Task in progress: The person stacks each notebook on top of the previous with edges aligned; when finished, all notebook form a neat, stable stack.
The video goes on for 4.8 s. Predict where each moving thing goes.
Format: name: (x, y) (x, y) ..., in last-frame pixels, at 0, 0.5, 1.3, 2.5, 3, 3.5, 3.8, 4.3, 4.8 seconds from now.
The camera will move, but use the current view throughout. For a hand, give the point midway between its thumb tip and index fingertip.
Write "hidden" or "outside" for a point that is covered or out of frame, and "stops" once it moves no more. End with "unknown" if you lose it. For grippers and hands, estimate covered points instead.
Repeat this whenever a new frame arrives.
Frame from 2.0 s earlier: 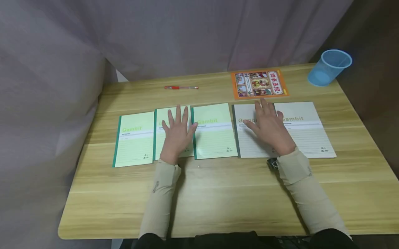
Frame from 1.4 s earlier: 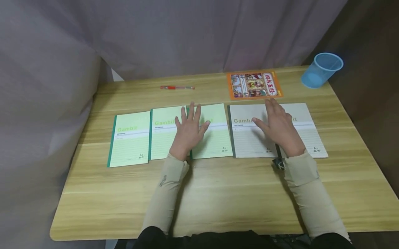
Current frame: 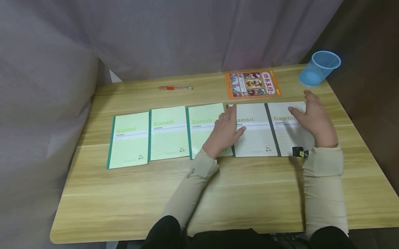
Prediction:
gray Gambit notebook: (294, 129) (294, 129) (294, 129) (294, 129) (295, 128) (299, 129) (299, 128) (295, 125) (288, 121)
left hand: (246, 115) (255, 114) (270, 117) (280, 123) (279, 123) (285, 131) (284, 131) (279, 127) (272, 121)
right hand: (304, 98) (313, 103) (317, 116) (316, 126) (317, 131) (320, 131) (321, 132) (320, 125) (312, 119)

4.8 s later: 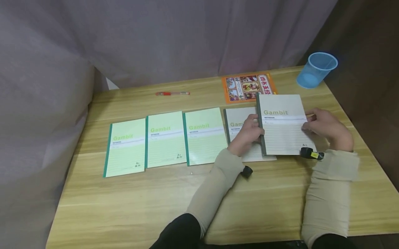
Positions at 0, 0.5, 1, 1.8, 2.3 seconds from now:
gray Gambit notebook: (285, 124) (280, 120) (271, 117) (256, 118) hidden
left hand: (269, 125) (263, 120) (254, 116) (240, 119) unknown
right hand: (310, 121) (305, 114) (295, 111) (281, 111) unknown

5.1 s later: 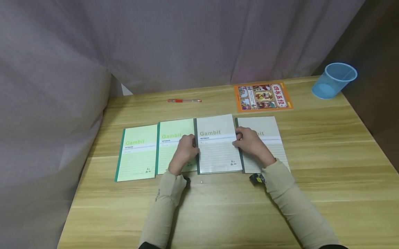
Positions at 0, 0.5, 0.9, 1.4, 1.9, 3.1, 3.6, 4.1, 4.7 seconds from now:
gray Gambit notebook: (261, 144) (261, 144) (261, 144) (261, 144) (261, 144) (261, 144) (266, 144) stops
left hand: (204, 146) (203, 146) (203, 144) (212, 133) (236, 129) (250, 135) (254, 135) stops
right hand: (240, 138) (241, 138) (242, 137) (254, 128) (271, 126) (286, 138) (289, 140) unknown

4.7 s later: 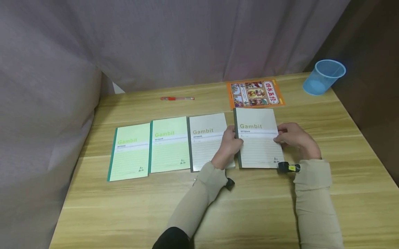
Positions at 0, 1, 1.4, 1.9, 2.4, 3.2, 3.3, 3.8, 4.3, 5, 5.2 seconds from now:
gray Gambit notebook: (258, 138) (245, 131) (235, 131) (221, 134) (213, 136) (211, 140) stops
left hand: (245, 135) (230, 128) (220, 128) (207, 131) (200, 133) (197, 138) (198, 139) (198, 141) (199, 141) (186, 132) (180, 131)
right hand: (280, 135) (270, 126) (260, 126) (246, 128) (237, 131) (233, 134) (233, 135) (233, 136) (234, 136) (229, 128) (225, 126)

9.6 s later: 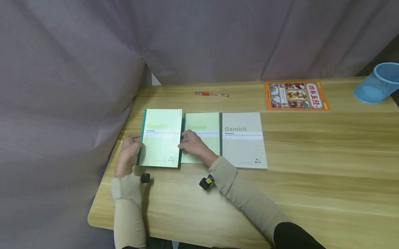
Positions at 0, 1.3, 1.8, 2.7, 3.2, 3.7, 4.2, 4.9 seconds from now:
green Gambit notebook: (160, 138) (181, 132) (193, 131) (216, 127) (231, 131) (240, 136) (243, 140) (242, 139)
left hand: (150, 139) (169, 135) (180, 135) (202, 131) (216, 132) (225, 137) (228, 141) (227, 141)
right hand: (187, 140) (207, 139) (220, 132) (243, 127) (258, 132) (266, 137) stops

